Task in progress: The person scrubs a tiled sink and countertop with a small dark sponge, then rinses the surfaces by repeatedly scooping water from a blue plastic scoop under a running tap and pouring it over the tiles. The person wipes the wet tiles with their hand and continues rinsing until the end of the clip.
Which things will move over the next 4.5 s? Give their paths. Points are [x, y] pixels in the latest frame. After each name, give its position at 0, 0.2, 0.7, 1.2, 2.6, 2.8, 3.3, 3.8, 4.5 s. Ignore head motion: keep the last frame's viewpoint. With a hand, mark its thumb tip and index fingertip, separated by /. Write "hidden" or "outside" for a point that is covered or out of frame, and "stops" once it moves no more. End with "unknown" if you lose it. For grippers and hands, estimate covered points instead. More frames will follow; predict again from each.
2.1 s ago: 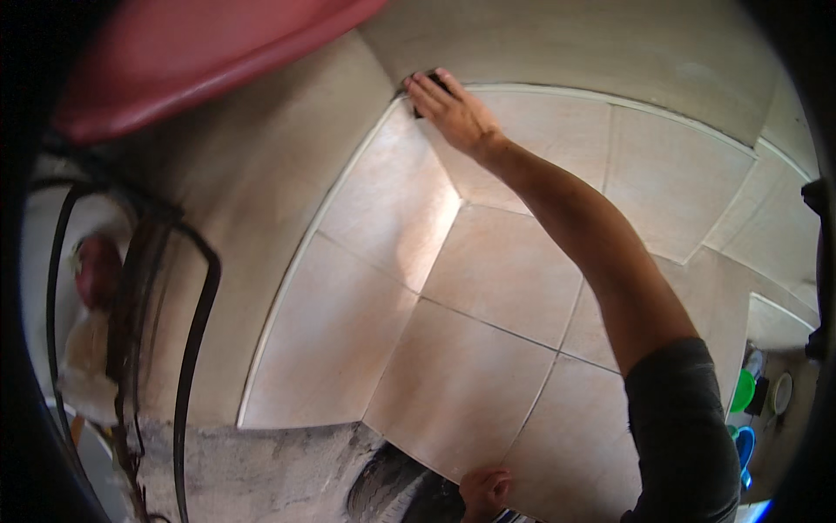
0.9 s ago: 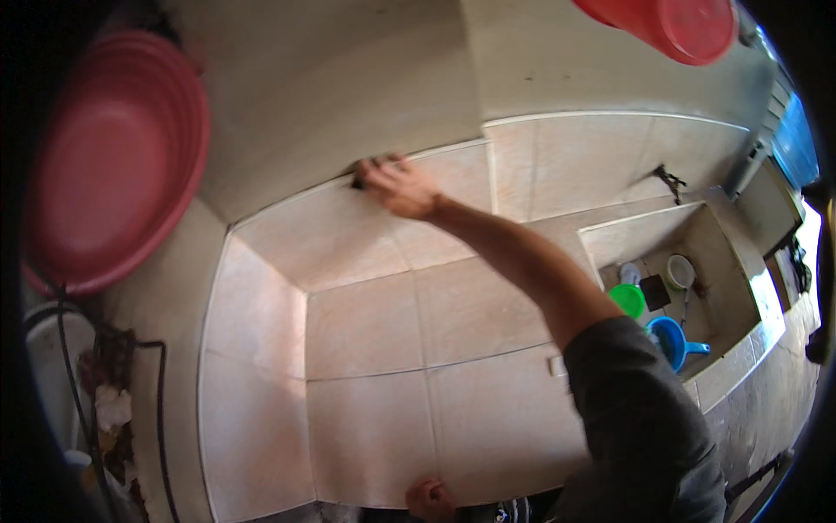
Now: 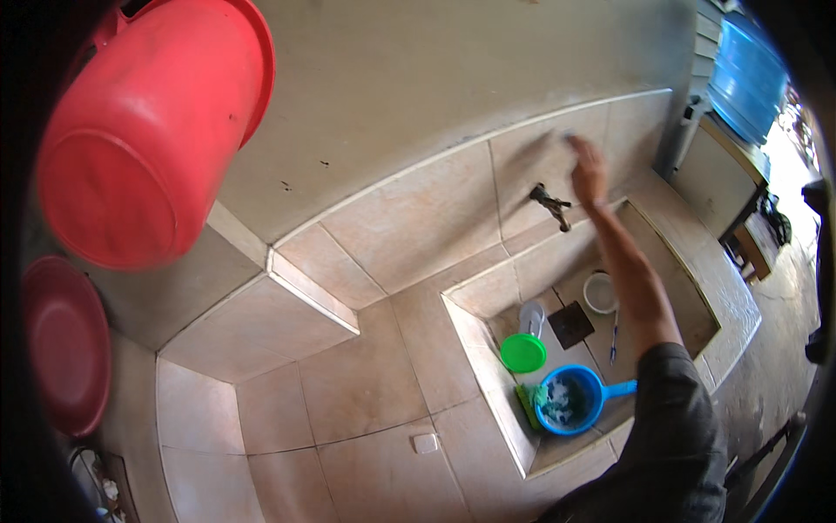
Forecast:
small dark sponge: [571, 141] [496, 132] [310, 345] hidden [203, 367] [205, 361] [209, 364] [248, 397] [270, 497]
left hand: outside outside [343, 522]/[338, 521] [323, 521]/[317, 521] outside outside outside outside outside/[317, 519]
right hand: [562, 155]/[554, 136] [514, 143]/[507, 123] [315, 332]/[312, 323] [185, 479]/[167, 465] [188, 368]/[205, 359] [190, 365]/[208, 357] [205, 364]/[225, 357] [247, 416]/[245, 395] [280, 511]/[269, 492]

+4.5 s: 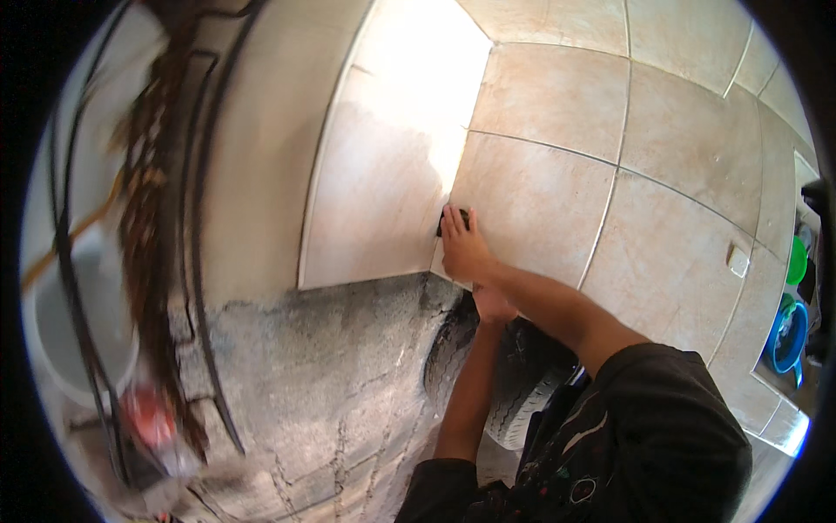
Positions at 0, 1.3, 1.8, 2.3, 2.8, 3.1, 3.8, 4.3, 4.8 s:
small dark sponge: [452, 221] [427, 257] [700, 244] [700, 244] [711, 247] [719, 248] [820, 286] [818, 297] hidden
small white soap bar: [738, 261] [738, 261] [738, 261] [738, 261] [779, 270] [798, 274] hidden hidden hidden
green scrubbing cloth: hidden [781, 332] [781, 332] [768, 288] [767, 284] [819, 293] [809, 328] [803, 345] [803, 345]
left hand: [512, 285]/[508, 275] [539, 301]/[522, 277] [659, 338]/[663, 298] [675, 277]/[657, 235] [706, 251]/[703, 235] [706, 256]/[717, 237] unknown
right hand: [451, 244]/[450, 213] [467, 268]/[442, 255] [773, 290]/[775, 288] [755, 308]/[753, 302] [757, 277]/[759, 279] [820, 277]/[815, 268] unknown

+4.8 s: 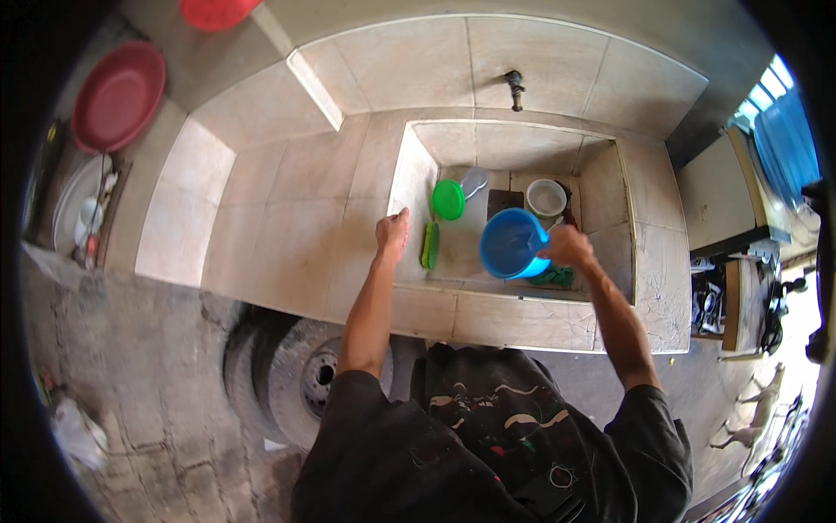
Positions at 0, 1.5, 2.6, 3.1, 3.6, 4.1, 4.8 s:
blue plastic scoop: [513, 245] [251, 195] [532, 177] [532, 177] [523, 155] [519, 160] [527, 165]
left hand: [407, 210]/[413, 223] [341, 232]/[322, 204] [456, 169]/[442, 140] [515, 96]/[508, 82] [493, 88]/[493, 94] [503, 94]/[498, 88] [502, 82]/[501, 91]
right hand: [536, 258]/[551, 246] [272, 176]/[275, 177] [550, 211]/[553, 216] [524, 213]/[521, 217] [513, 185]/[509, 188] [502, 183]/[499, 188] [515, 193]/[512, 200]

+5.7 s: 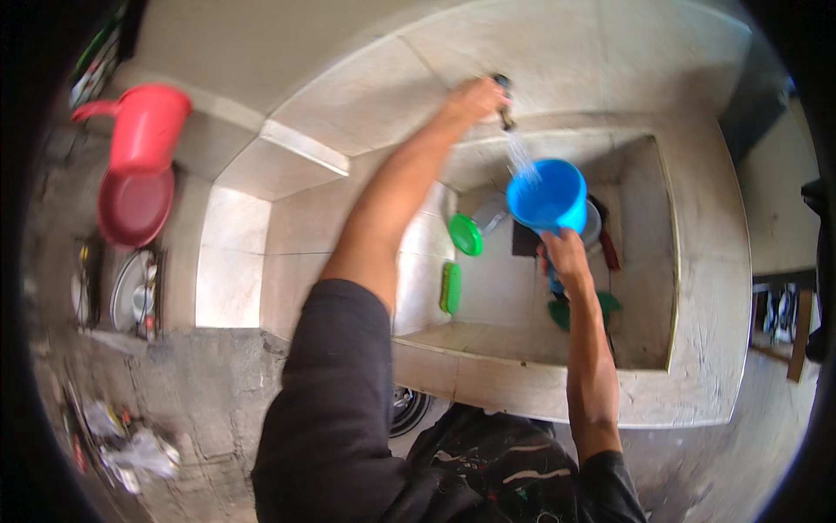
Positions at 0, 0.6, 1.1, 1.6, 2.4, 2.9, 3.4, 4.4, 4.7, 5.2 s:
blue plastic scoop: [547, 196] [556, 199] [395, 265] [203, 235] [210, 288] [277, 266] [249, 301] [459, 336] [480, 324] [550, 355]
left hand: [514, 105]/[494, 103] [495, 210]/[479, 175] [307, 286]/[305, 277] [233, 259]/[228, 244] [241, 286]/[232, 269] [262, 313]/[252, 298] [289, 287]/[273, 279] [399, 198]/[383, 176] [330, 216]/[322, 203] [311, 189]/[298, 192]
right hand: [545, 232]/[545, 239] [570, 232]/[568, 242] [402, 272]/[423, 290] [209, 229]/[211, 232] [213, 286]/[216, 290] [263, 281]/[277, 278] [259, 281]/[257, 291] [448, 433]/[456, 407] [478, 420]/[482, 396] [517, 447]/[538, 431]

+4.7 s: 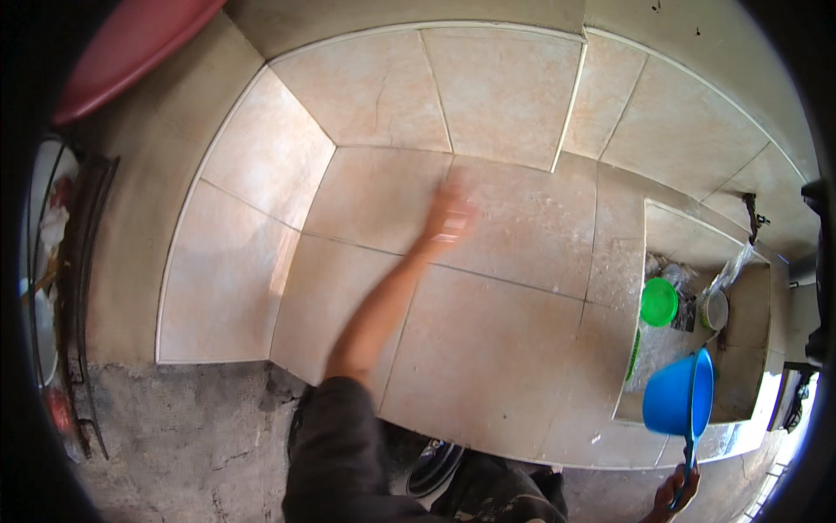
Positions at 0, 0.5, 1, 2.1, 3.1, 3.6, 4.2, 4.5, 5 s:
blue plastic scoop: [679, 395] [705, 415] [716, 294] [737, 272] [731, 271] [733, 259] [754, 266] [743, 290] [721, 284]
left hand: [475, 211]/[473, 188] [415, 152]/[383, 147] [642, 319]/[659, 286] [550, 361]/[548, 333] [507, 221]/[483, 194] [391, 210]/[367, 192] [638, 265]/[632, 233] [527, 249]/[527, 217] [530, 217]/[504, 190]
right hand: [697, 473]/[691, 455] [700, 484]/[699, 470] [716, 308]/[711, 311] [741, 291]/[738, 299] [744, 301]/[738, 311] [745, 297]/[740, 307] [761, 299]/[756, 308] [737, 321]/[732, 326] [712, 308]/[706, 312]

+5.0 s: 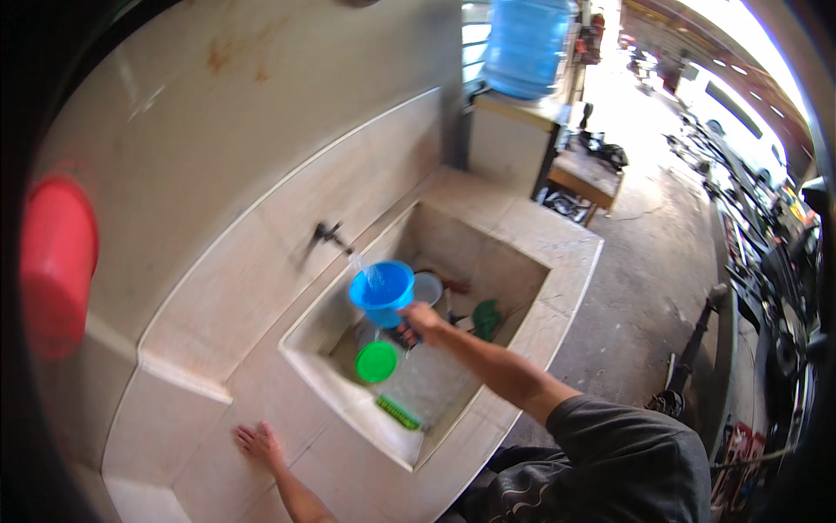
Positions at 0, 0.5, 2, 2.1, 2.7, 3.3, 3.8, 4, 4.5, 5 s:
blue plastic scoop: [383, 293] [384, 285] [388, 282] [388, 282] [377, 278] [384, 287] [378, 283] [380, 281] [428, 299] outside
left hand: [266, 425]/[242, 428] [284, 467]/[262, 464] [409, 398]/[376, 383] [404, 415]/[370, 400] outside [448, 393]/[440, 387] [395, 516]/[362, 521] [395, 517]/[363, 520] outside outside
right hand: [399, 311]/[400, 318] [399, 303]/[397, 310] [414, 291]/[417, 297] [414, 292]/[418, 297] [406, 279]/[410, 287] [408, 286]/[411, 292] [408, 284]/[411, 290] [411, 282]/[412, 290] [472, 298]/[470, 299] outside

